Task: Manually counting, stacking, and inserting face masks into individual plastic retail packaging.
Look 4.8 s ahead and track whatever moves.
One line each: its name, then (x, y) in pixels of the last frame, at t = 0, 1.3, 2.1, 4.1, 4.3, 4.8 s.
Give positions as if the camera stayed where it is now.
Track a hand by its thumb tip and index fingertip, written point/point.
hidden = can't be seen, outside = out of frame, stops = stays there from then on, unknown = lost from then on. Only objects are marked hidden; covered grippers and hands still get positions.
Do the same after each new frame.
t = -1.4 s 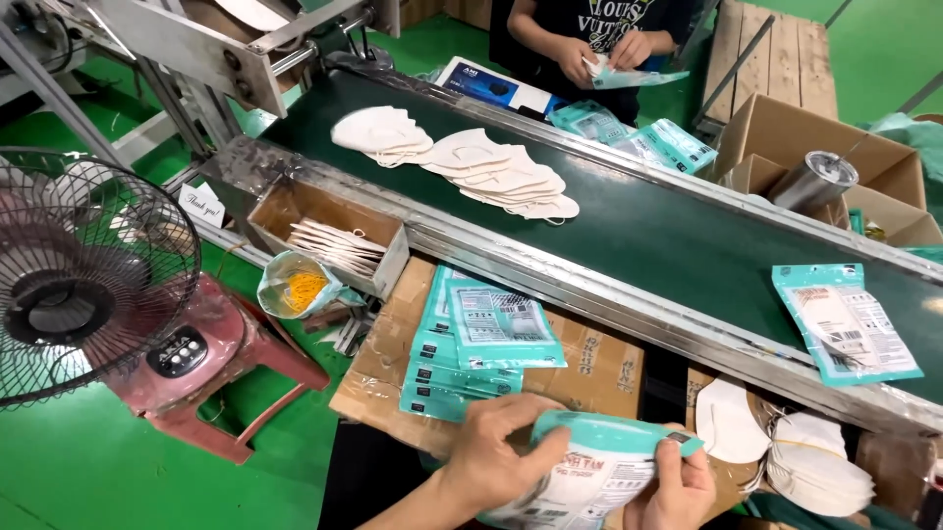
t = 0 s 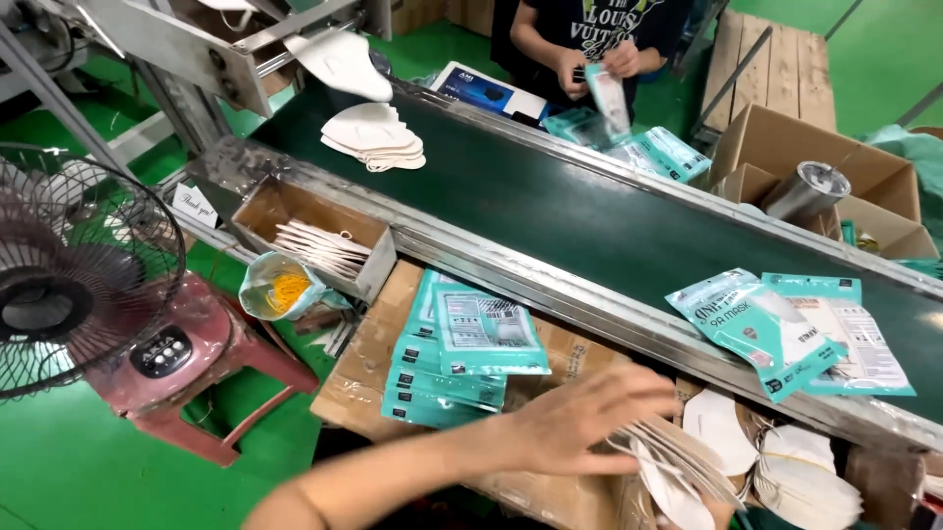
teal mask pouch: (489, 330) (505, 344) (541, 356) outside (485, 515) (636, 369)
bunch of white masks: (678, 464) (633, 450) (546, 434) hidden hidden hidden
left hand: (636, 462)/(671, 422) (495, 384)/(500, 378) (538, 412)/(544, 404) (518, 516)/(512, 495) (536, 490)/(525, 482) (525, 399)/(495, 339)
right hand: (629, 453)/(658, 405) (655, 450)/(640, 436) (564, 404)/(574, 397) outside/(683, 511) (654, 496)/(652, 496) (773, 367)/(793, 380)

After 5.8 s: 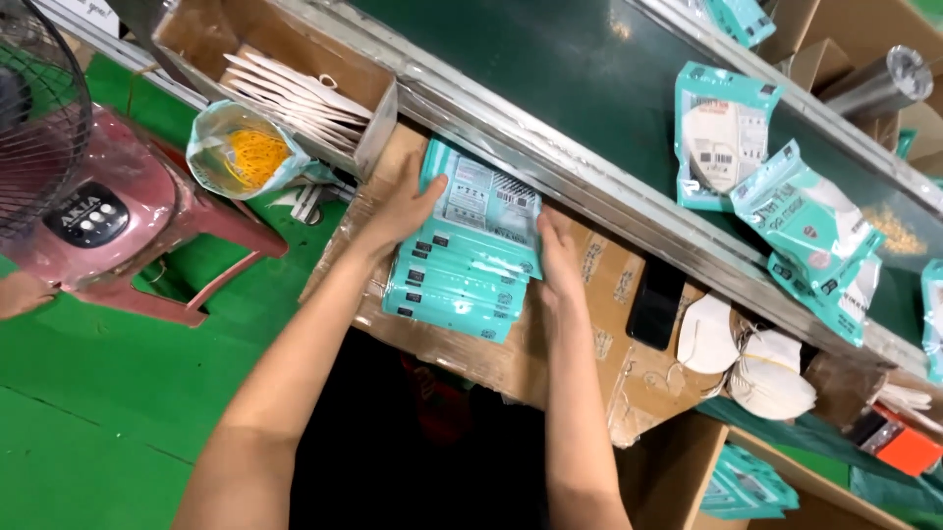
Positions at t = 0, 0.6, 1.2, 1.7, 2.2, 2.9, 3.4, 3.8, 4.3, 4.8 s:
teal mask pouch: (489, 206) (476, 200) (479, 206) (493, 199) (493, 199) (493, 199) (493, 199) (493, 199) (492, 193) (553, 229)
bunch of white masks: hidden hidden hidden outside (640, 164) (653, 348) (652, 345) (646, 348) (551, 278) (543, 324)
left hand: (444, 177)/(416, 151) (430, 193)/(416, 164) (418, 181)/(407, 171) (519, 137)/(522, 42) (639, 230)/(683, 202) (611, 384)/(628, 297) (613, 370)/(630, 296) (599, 349)/(621, 324) (500, 237)/(496, 236) (561, 275)/(565, 269)
right hand: (542, 214)/(541, 206) (520, 216)/(525, 201) (552, 222)/(538, 214) (579, 266)/(553, 244) (667, 312)/(722, 285) (617, 366)/(697, 324) (605, 365)/(684, 330) (659, 357)/(668, 338) (584, 273)/(576, 255) (553, 301)/(569, 298)

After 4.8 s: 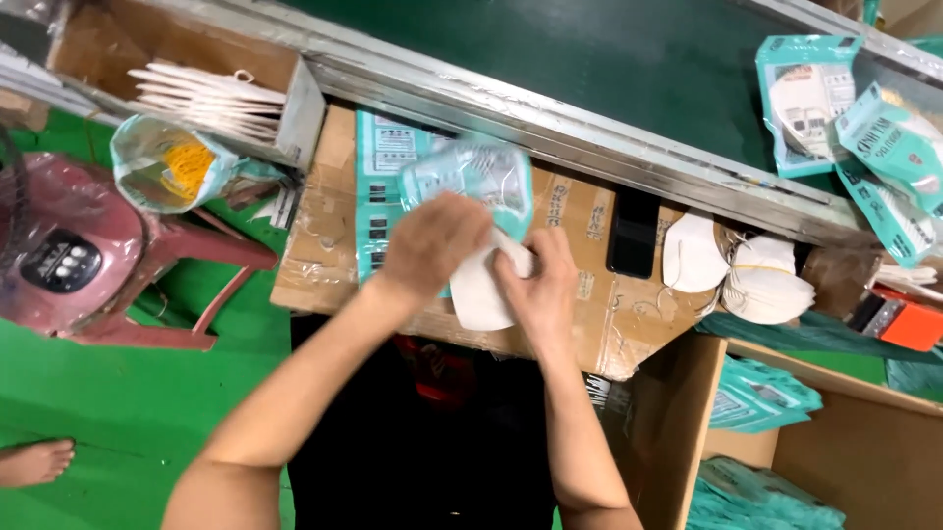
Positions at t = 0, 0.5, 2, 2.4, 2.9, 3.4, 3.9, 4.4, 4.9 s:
teal mask pouch: (471, 184) (485, 195) (579, 320) (568, 336) (586, 292) (762, 126) stops
stack of empty teal pouches: (386, 206) (386, 206) (386, 206) (386, 206) (386, 206) (386, 206) (421, 215) stops
bunch of white masks: (486, 283) (520, 267) hidden hidden hidden hidden hidden hidden hidden
left hand: (486, 229)/(486, 223) (500, 274)/(495, 254) (512, 341)/(520, 315) (533, 353)/(530, 341) (534, 321)/(531, 258) (339, 183)/(314, 148) (363, 156)/(351, 138) (361, 159)/(351, 141) (366, 164)/(361, 142)
right hand: (502, 258)/(518, 251) (532, 249)/(561, 226) (647, 296)/(644, 294) (605, 315)/(601, 320) (648, 288)/(653, 295) (534, 197)/(536, 163) (480, 164)/(470, 154) (482, 164)/(469, 151) (472, 167)/(468, 152)

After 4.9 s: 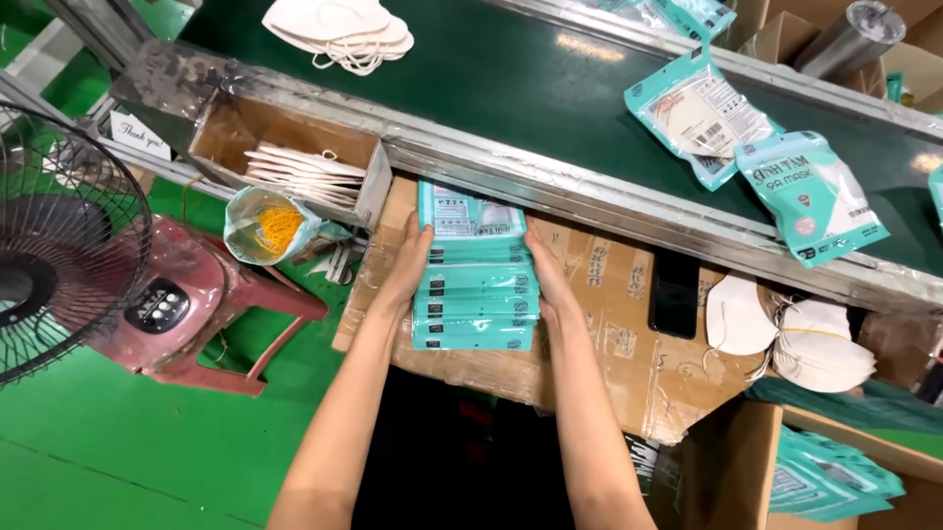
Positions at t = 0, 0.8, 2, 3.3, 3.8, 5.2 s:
teal mask pouch: (471, 221) (482, 222) (478, 244) (499, 232) (499, 232) (525, 250)
stack of empty teal pouches: (473, 272) (480, 270) (477, 309) (506, 285) stops
bunch of white masks: (339, 28) (339, 28) (339, 28) (717, 361) (670, 368) (555, 324)
left hand: (428, 227)/(424, 207) (440, 230)/(422, 210) (409, 294)/(411, 267) (666, 385)/(683, 291) (652, 410)/(640, 317) (523, 282)/(536, 271)
right hand: (525, 231)/(521, 216) (528, 240)/(530, 219) (561, 275)/(534, 259) (682, 372)/(720, 338) (638, 382)/(713, 337) (574, 305)/(572, 297)

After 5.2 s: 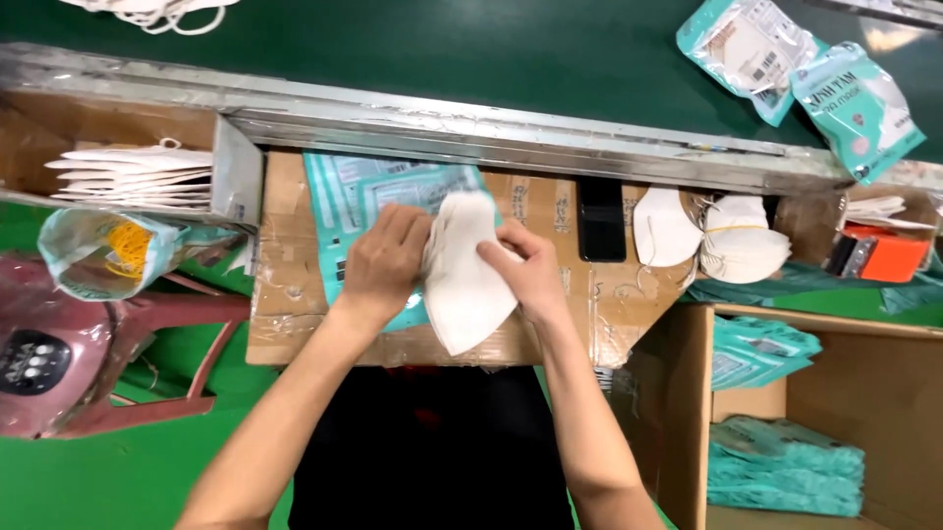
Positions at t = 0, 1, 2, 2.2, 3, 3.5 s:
teal mask pouch: (410, 203) (467, 194) (499, 341) (578, 332) (522, 391) (505, 400)
bunch of white masks: (466, 272) (481, 243) hidden hidden hidden hidden
left hand: (419, 237)/(429, 223) (464, 272)/(454, 248) (538, 360)/(543, 327) (487, 337)/(497, 315) (470, 342)/(472, 332) (495, 358)/(490, 347)
right hand: (481, 250)/(479, 241) (500, 295)/(496, 276) (526, 357)/(535, 340) (608, 337)/(663, 296) (559, 323)/(564, 328) (531, 367)/(538, 354)

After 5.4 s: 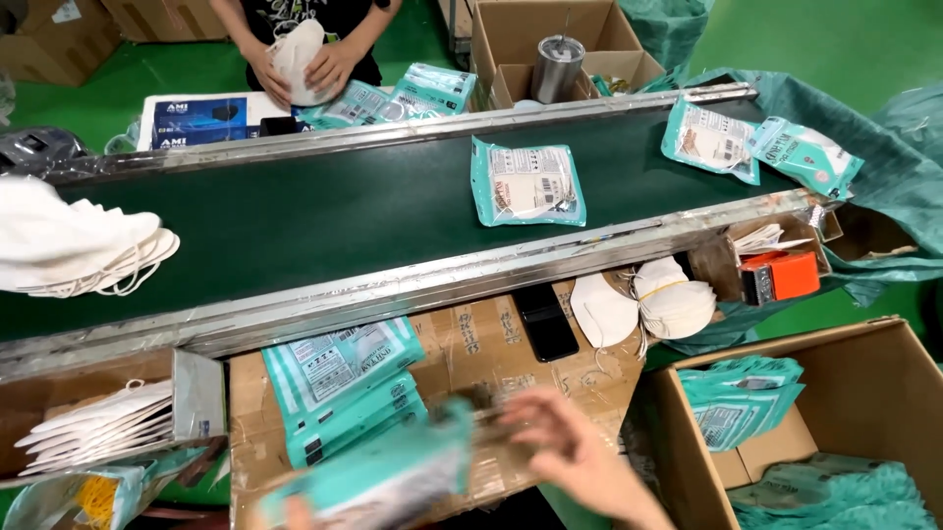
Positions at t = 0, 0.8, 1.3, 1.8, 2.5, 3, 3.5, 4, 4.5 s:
teal mask pouch: (342, 361) (342, 361) (342, 361) (342, 361) (342, 361) (342, 361) (342, 361) (331, 345) (328, 352)
bunch of white masks: (77, 240) (77, 240) (77, 240) (77, 240) (265, 203) (545, 357) (522, 380) (526, 348) (394, 373)
right hand: (526, 458)/(511, 405) (479, 358)/(469, 352) (461, 379)/(456, 376) (468, 375)/(462, 373) (483, 350)/(481, 341) (562, 372)/(578, 330) (529, 411)/(562, 339) (570, 347)/(557, 339) (444, 343)/(441, 323)

